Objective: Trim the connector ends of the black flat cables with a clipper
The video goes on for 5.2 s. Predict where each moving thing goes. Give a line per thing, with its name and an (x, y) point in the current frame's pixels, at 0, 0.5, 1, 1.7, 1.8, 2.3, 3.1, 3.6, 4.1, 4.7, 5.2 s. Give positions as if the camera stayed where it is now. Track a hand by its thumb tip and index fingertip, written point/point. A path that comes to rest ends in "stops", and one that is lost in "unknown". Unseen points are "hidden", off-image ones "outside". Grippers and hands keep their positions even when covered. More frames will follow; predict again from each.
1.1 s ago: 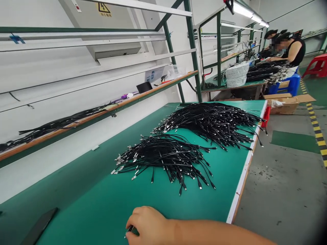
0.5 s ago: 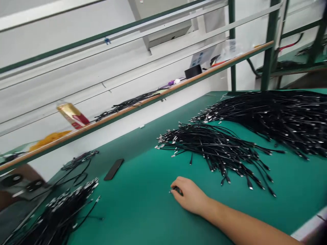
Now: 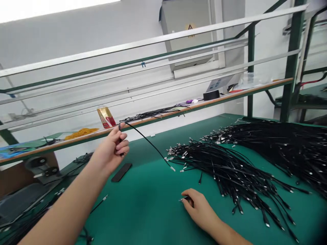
metal nail clipper: (185, 198) (184, 202) (183, 196) (183, 197) (183, 199) (184, 204) (183, 206) (184, 206) (184, 196) (184, 193) (184, 196)
black flat cable: (146, 139) (177, 194) (177, 192) (173, 182) (171, 180) (174, 181) (188, 187) (190, 186) (186, 186) (160, 179) (161, 177)
left hand: (123, 129)/(127, 127) (162, 201)/(162, 202) (163, 206)/(163, 208) (179, 206)/(177, 207) (179, 206)/(176, 208) (178, 206)/(178, 202) (178, 209)/(180, 206) (173, 209)/(174, 204) (178, 208)/(180, 217) (167, 197)/(167, 202) (171, 198)/(172, 205)
right hand: (184, 197)/(181, 197) (182, 201)/(179, 197) (182, 191)/(181, 197) (182, 199)/(181, 201) (182, 204)/(182, 202) (185, 208)/(182, 208) (183, 209)/(179, 209) (184, 208)/(180, 210) (183, 195)/(184, 203) (183, 189)/(183, 198) (185, 197)/(181, 201)

